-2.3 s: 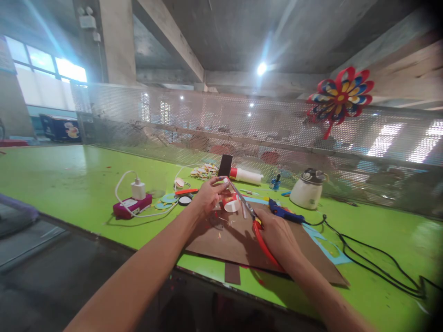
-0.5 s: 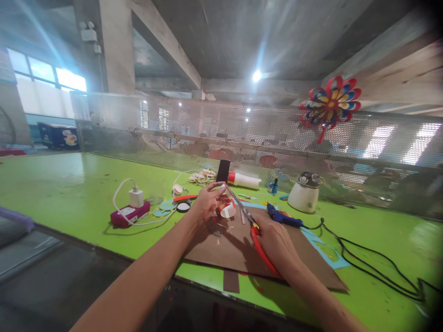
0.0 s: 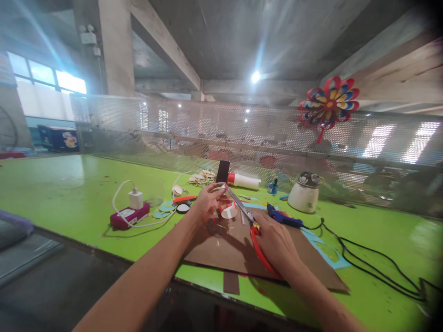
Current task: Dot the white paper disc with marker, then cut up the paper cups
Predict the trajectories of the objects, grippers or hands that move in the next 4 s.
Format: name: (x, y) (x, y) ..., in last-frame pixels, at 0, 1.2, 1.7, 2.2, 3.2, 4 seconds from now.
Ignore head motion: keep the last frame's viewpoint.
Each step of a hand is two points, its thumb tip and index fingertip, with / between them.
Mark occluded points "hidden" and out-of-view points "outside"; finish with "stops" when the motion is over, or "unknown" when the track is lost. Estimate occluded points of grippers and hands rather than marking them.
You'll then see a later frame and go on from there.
right hand: (257, 230)/(248, 215) (259, 231)/(249, 222) (256, 229)/(248, 220) (256, 230)/(247, 223) (258, 231)/(248, 223) (257, 231)/(249, 226)

